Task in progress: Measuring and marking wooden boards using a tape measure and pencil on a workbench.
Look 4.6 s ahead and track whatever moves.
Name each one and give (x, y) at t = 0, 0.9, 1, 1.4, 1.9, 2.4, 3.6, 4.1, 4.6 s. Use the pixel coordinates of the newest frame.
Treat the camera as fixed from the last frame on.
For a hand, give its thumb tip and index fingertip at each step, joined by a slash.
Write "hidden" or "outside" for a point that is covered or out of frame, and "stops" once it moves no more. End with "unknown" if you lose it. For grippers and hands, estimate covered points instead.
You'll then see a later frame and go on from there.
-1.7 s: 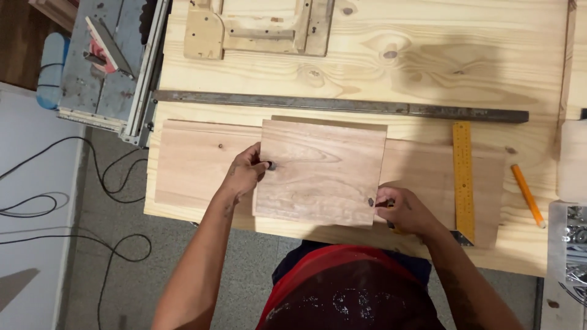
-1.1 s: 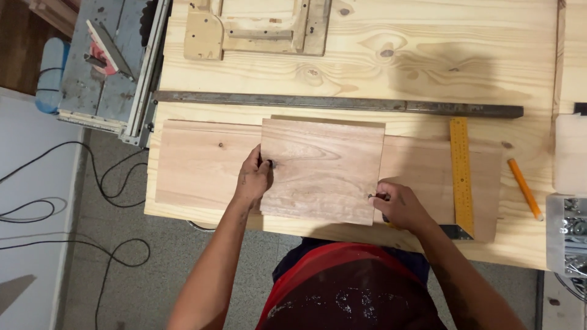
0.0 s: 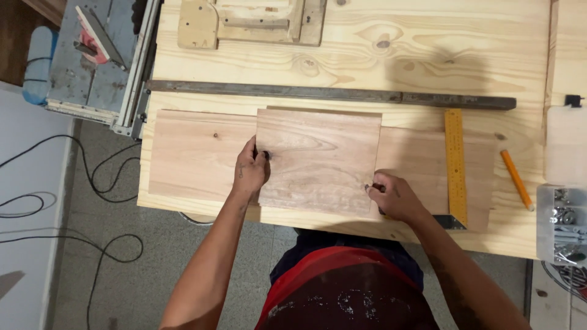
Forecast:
short wooden board with two knots: (317, 161) (322, 191) (324, 191) (324, 196) (325, 192) (328, 168) (321, 177) (319, 176) (327, 172)
yellow tape measure: (382, 210) (479, 202) (485, 207) (454, 211) (428, 214) (411, 216) hidden hidden (384, 235)
left hand: (262, 151)/(259, 132) (200, 217)/(202, 182) (202, 230)/(206, 196) (195, 214)/(198, 185) (196, 205)/(197, 175) (272, 195)/(270, 174) (263, 160)/(262, 165) (251, 154)/(261, 158) (256, 174)/(257, 166)
right hand: (367, 192)/(375, 196) (464, 181)/(479, 186) (474, 181)/(486, 185) (494, 198)/(492, 191) (501, 188)/(497, 186) (406, 180)/(399, 178) (374, 203)/(376, 198) (369, 205)/(371, 200) (374, 212)/(376, 201)

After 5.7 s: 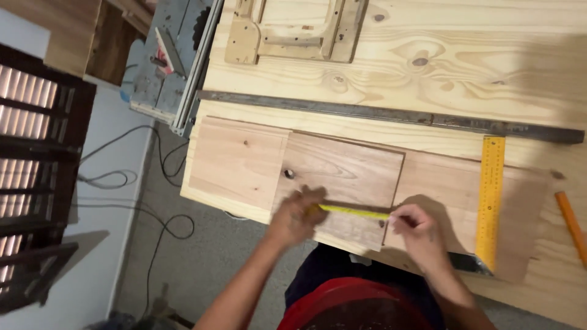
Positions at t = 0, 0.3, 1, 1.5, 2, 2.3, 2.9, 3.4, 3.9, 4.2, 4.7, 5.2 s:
yellow tape measure: (312, 210) (264, 172) (276, 173) (278, 167) (277, 167) (279, 163) (276, 163) (275, 163) (276, 161) (276, 166) stops
left hand: (322, 217)/(330, 198) (270, 178)/(271, 167) (268, 176)/(276, 171) (275, 172)/(277, 167) (271, 168)/(277, 164) (271, 163)/(277, 161) (268, 164)/(274, 163) (267, 162)/(272, 164) (267, 161)/(273, 163) (268, 164)/(274, 166) (272, 169)/(278, 164) (276, 172)/(278, 167)
right hand: (391, 221)/(390, 219) (384, 204)/(392, 202) (378, 199)/(383, 202) (382, 195)/(388, 195) (384, 193)/(391, 194) (389, 192)/(395, 193) (383, 188)/(389, 190) (383, 188)/(386, 187) (387, 188)/(387, 190) (383, 192)/(383, 195) (386, 197)/(386, 200) (387, 196)/(388, 202)

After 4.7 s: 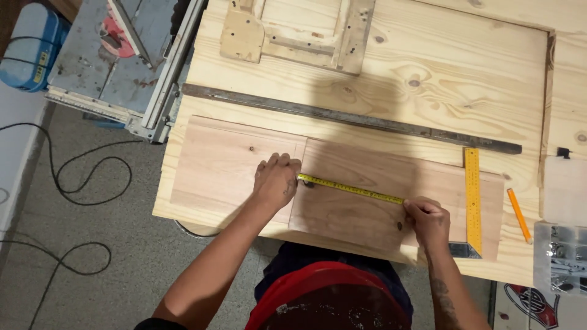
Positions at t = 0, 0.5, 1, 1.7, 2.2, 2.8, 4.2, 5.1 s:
yellow tape measure: (295, 176) (294, 177) (295, 181) (296, 191) (295, 192) (295, 191) (276, 197) (275, 194)
left hand: (294, 179)/(298, 174) (293, 183)/(294, 177) (295, 186)/(294, 181) (296, 196)/(295, 190) (296, 194)/(295, 187) (296, 191)/(294, 188) (281, 175)/(285, 180) (278, 171)/(285, 178)
right hand: (406, 202)/(405, 205) (405, 202)/(405, 206) (404, 202)/(403, 206) (407, 204)/(407, 209) (406, 204)/(408, 204) (406, 204)/(407, 204) (327, 173)/(316, 173) (316, 200)/(314, 204)

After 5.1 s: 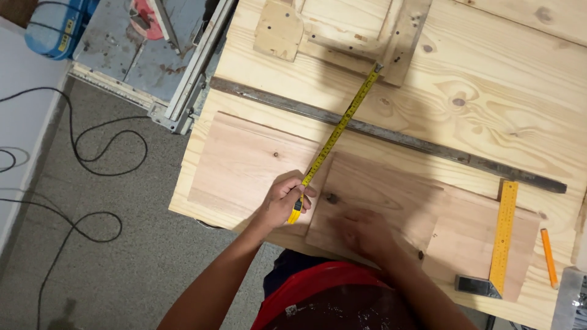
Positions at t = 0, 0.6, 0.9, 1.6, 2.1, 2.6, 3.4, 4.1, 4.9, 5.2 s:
yellow tape measure: (296, 209) (297, 209) (296, 210) (297, 209) (296, 209) (298, 211) (302, 215) (399, 285) (463, 286) (457, 264)
left hand: (302, 185)/(308, 193) (303, 185)/(309, 192) (303, 185)/(311, 192) (303, 185)/(311, 192) (303, 185)/(311, 192) (302, 186)/(311, 193) (307, 193)/(314, 203) (409, 266)/(415, 272) (364, 261)/(346, 233) (353, 253)/(345, 251)
right hand: (339, 223)/(337, 226) (344, 191)/(337, 188) (356, 207)/(351, 203) (358, 221)/(351, 215) (337, 191)/(334, 189) (342, 233)/(333, 227) (378, 239)/(374, 231) (409, 264)/(396, 246) (470, 253)/(453, 264) (465, 239)/(454, 245)

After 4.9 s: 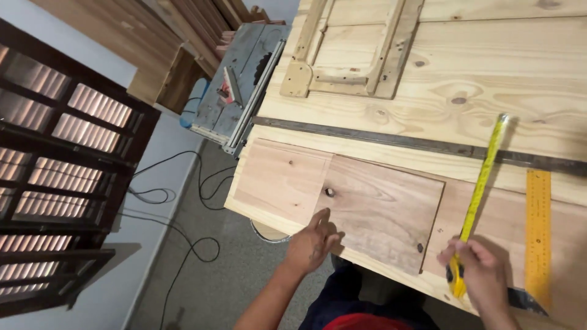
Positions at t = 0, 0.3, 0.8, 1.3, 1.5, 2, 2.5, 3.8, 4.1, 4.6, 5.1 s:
yellow tape measure: (456, 278) (450, 255) (435, 248) (432, 246) (432, 245) (436, 246) (439, 248) (444, 258) stops
left hand: (337, 237)/(328, 216) (328, 229)/(328, 232) (332, 201)/(327, 199) (333, 185)/(330, 190) (354, 194)/(349, 198) (414, 224)/(406, 221) (391, 283)/(394, 278) (402, 277)/(401, 257) (417, 257)/(406, 235) (392, 294)/(394, 274) (386, 292)/(396, 272)
right hand: (460, 240)/(443, 254) (455, 227)/(447, 235) (453, 226)/(450, 233) (454, 227)/(452, 234) (455, 225)/(451, 233) (454, 221)/(451, 228) (454, 224)/(451, 238) (451, 226)/(446, 231) stops

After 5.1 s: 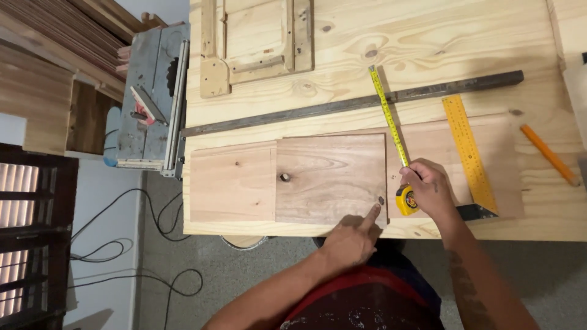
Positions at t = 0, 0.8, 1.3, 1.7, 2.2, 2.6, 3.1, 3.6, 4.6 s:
yellow tape measure: (407, 199) (425, 193) (424, 195) (424, 195) (413, 202) (408, 201) (409, 199) (404, 198) (409, 204)
left hand: (371, 251)/(373, 230) (369, 244)/(370, 229) (375, 229)/(374, 223) (373, 237)/(380, 226) (342, 235)/(347, 233) (251, 179)/(253, 175) (258, 184)/(252, 175) (257, 184)/(253, 175) (261, 191)/(256, 182)
right hand: (405, 165)/(401, 174) (421, 163)/(415, 165) (420, 163)/(414, 166) (418, 163)/(413, 166) (407, 169)/(408, 182) (400, 166)/(404, 179) (408, 164)/(410, 172) (405, 166)/(403, 174) (411, 174)/(409, 183)

